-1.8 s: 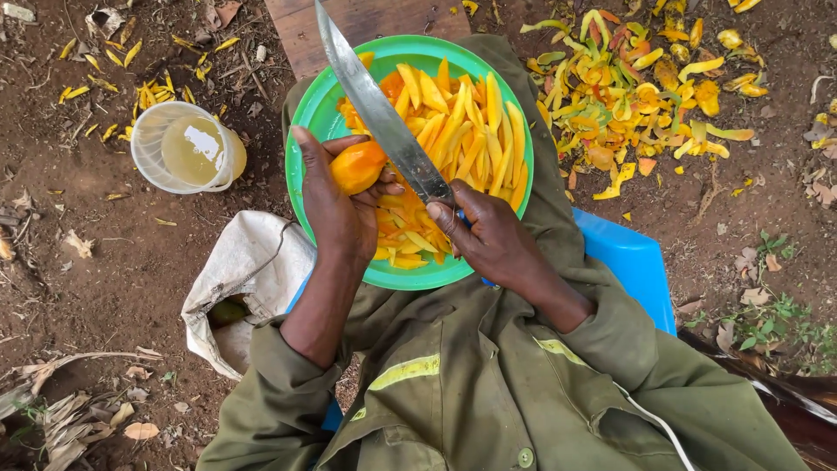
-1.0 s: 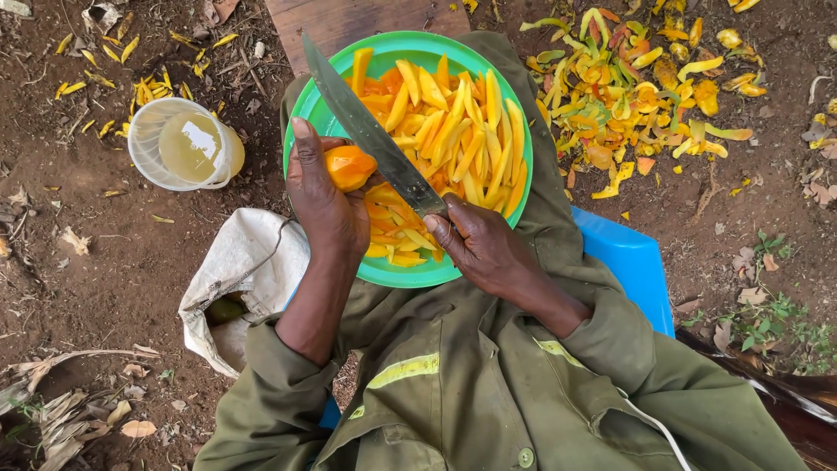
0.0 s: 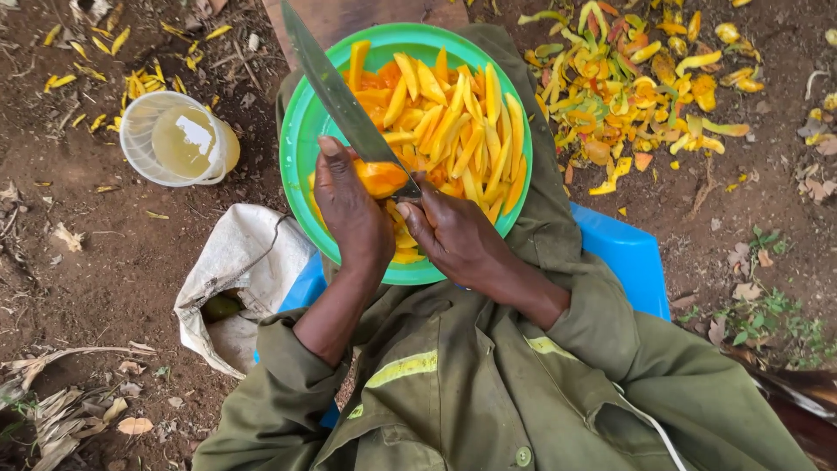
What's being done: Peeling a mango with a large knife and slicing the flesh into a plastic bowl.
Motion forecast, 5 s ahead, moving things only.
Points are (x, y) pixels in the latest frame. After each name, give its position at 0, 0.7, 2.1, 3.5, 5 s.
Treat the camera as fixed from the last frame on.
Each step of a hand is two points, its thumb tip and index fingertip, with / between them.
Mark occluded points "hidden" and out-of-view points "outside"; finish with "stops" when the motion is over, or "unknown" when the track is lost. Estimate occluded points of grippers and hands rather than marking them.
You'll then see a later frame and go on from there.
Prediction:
large knife with blue handle: (364, 133) (368, 135) (358, 143) (444, 108) hidden
orange-red mango: (379, 178) (382, 157) (399, 157) (403, 146) (366, 156)
left hand: (321, 148)/(359, 158) (337, 140)/(366, 116) (355, 151)/(397, 127) (349, 148)/(384, 119) (359, 138)/(374, 116)
right hand: (409, 206)/(404, 188) (413, 215)/(422, 222) (406, 204)/(408, 221) (405, 175)/(433, 130) (511, 23)/outside

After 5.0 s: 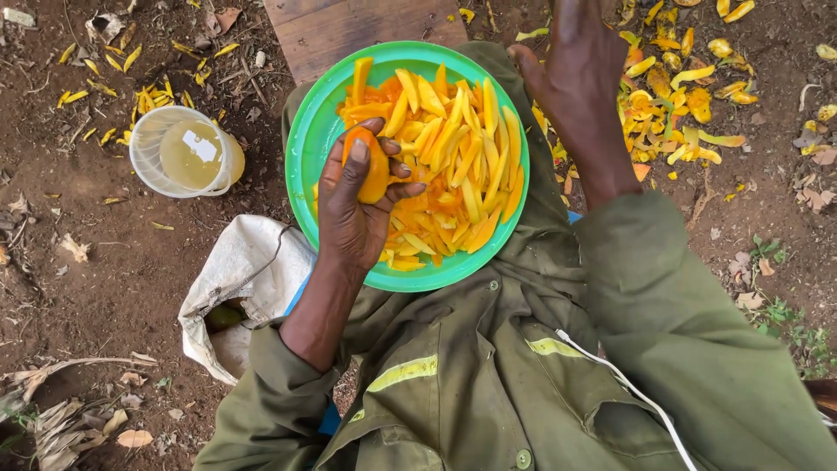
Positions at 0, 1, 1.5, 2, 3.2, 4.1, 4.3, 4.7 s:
large knife with blue handle: hidden (574, 9) (442, 23) (508, 6) outside (455, 17) (570, 9) (499, 79)
orange-red mango: (368, 165) (363, 161) (359, 161) (360, 161) (356, 161) (352, 161) (351, 157) (336, 144)
left hand: (361, 148)/(376, 127) (349, 142)/(371, 123) (342, 142)/(366, 123) (342, 139)/(366, 123) (337, 138)/(361, 124) (331, 139)/(360, 121) (329, 136)/(358, 118) (298, 139)/(341, 105)
right hand: (506, 39)/outside (514, 55)/outside (519, 41)/outside (504, 57)/outside (455, 10)/outside (487, 65)/outside (540, 47)/outside (503, 149)/(499, 138)

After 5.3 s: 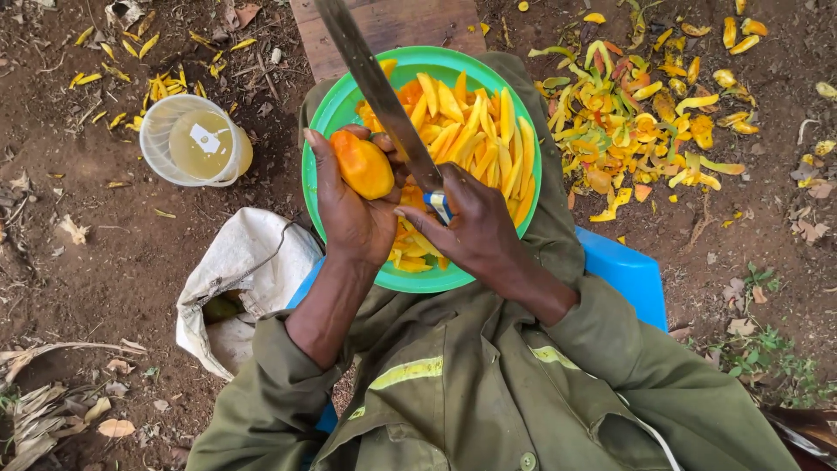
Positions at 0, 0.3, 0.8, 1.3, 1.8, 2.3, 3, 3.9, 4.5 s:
large knife with blue handle: (398, 124) (392, 122) (375, 138) (358, 178) (357, 182) (360, 172) (425, 116) (466, 107) (379, 176)
orange-red mango: (361, 164) (367, 168) (355, 165) (322, 162) (326, 163) (347, 168) (373, 167) (381, 167) (346, 158)
left hand: (307, 141)/(365, 132) (309, 146)/(372, 137) (290, 142)/(358, 134) (259, 145)/(332, 127) (266, 143)/(335, 133) (292, 148)/(359, 133) (362, 139)/(379, 131) (396, 143)/(399, 138) (293, 142)/(353, 118)
right hand: (400, 207)/(425, 184) (405, 204)/(422, 172) (402, 207)/(410, 187) (403, 241)/(400, 221) (398, 249)/(397, 222) (402, 244)/(404, 214) (422, 195)/(433, 177) (454, 180)/(461, 156) (419, 243)/(414, 217)

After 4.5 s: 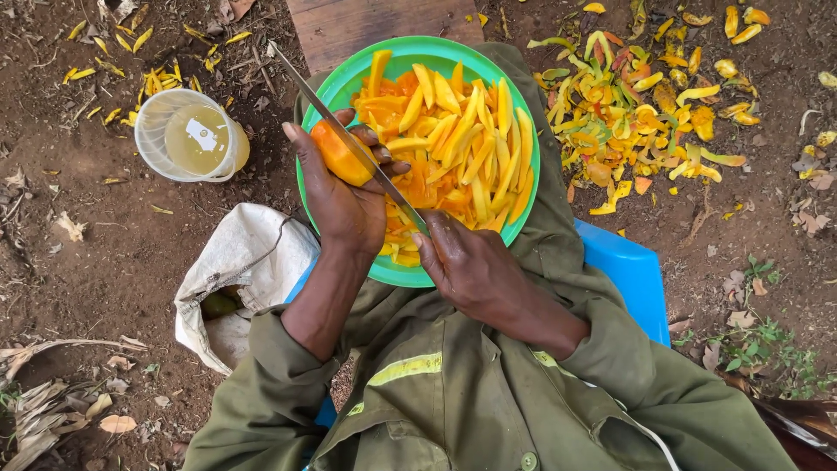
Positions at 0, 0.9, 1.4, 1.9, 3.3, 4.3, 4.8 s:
large knife with blue handle: (377, 171) (375, 177) (382, 170) (426, 108) (479, 93) (411, 99) (427, 89)
orange-red mango: (343, 153) (349, 159) (353, 155) (393, 164) (374, 157) (392, 156) (395, 155)
left hand: (289, 138)/(350, 113) (298, 142)/(363, 127) (302, 133)/(364, 117) (395, 149)/(403, 130) (376, 139)/(383, 117) (358, 132)/(400, 104) (369, 132)/(400, 105)
right hand: (417, 239)/(413, 212) (417, 245)/(417, 226) (425, 239)/(423, 226) (422, 186)/(433, 158) (469, 172)/(462, 139) (405, 170)/(417, 142) (423, 164)/(430, 123)

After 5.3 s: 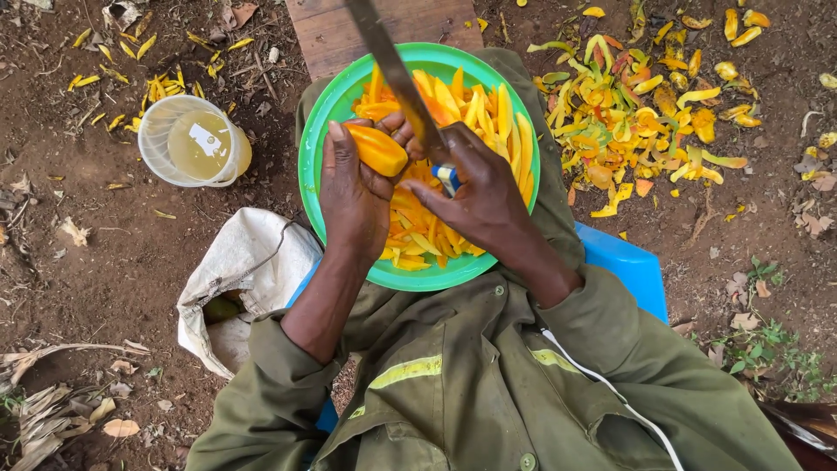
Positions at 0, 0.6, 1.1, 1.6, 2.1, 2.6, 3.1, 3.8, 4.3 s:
large knife with blue handle: (409, 99) (455, 82) (448, 97) (437, 106) (436, 103) (422, 109) (417, 116) (393, 128) (381, 133)
orange-red mango: (377, 149) (399, 139) (403, 140) (425, 153) (430, 158) (425, 157) (412, 166) (398, 181) (393, 184)
left hand: (333, 126)/(367, 113) (389, 131)/(398, 112) (390, 137)/(399, 107) (403, 145)/(422, 129) (411, 151)/(428, 135) (401, 151)/(417, 138) (377, 140)/(417, 137) (380, 147)/(401, 129) (374, 154)/(398, 126)
right hand: (414, 179)/(427, 155) (433, 152)/(440, 124) (441, 176)/(456, 140) (442, 174)/(463, 152) (454, 168)/(463, 156) (436, 175)/(458, 149) (446, 176)/(445, 174) (416, 197)/(428, 165) (412, 206)/(424, 195)

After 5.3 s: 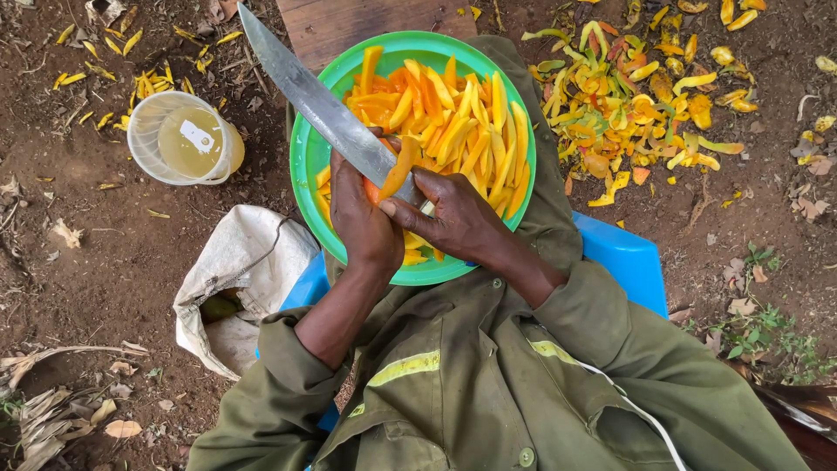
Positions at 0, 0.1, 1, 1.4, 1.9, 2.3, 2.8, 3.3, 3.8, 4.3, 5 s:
large knife with blue handle: (356, 144) (356, 140) (360, 131) (380, 109) (417, 93) (406, 92) (422, 86) (422, 83) (402, 95) (387, 102) (360, 122)
orange-red mango: (375, 186) (375, 186) (387, 181) (398, 158) (405, 150) (409, 155) (411, 153) (409, 149) (411, 161) (405, 156) (384, 171)
left hand: (348, 160)/(364, 129) (344, 160)/(361, 129) (356, 147)/(371, 118) (385, 145)/(385, 116) (388, 138)/(398, 125) (390, 142)/(403, 130) (393, 149)/(396, 130) (404, 153)/(406, 128) (401, 152)/(413, 127) (405, 157)/(404, 121) (356, 150)/(378, 111)
right hand: (387, 206)/(402, 205) (388, 205)/(400, 210) (401, 186)/(422, 208) (417, 183)/(447, 188) (441, 160)/(459, 163) (436, 167)/(459, 163) (437, 158)/(457, 151) (433, 166)/(453, 147) (437, 164)/(444, 173) (423, 169)/(437, 177) (397, 203)/(422, 198)

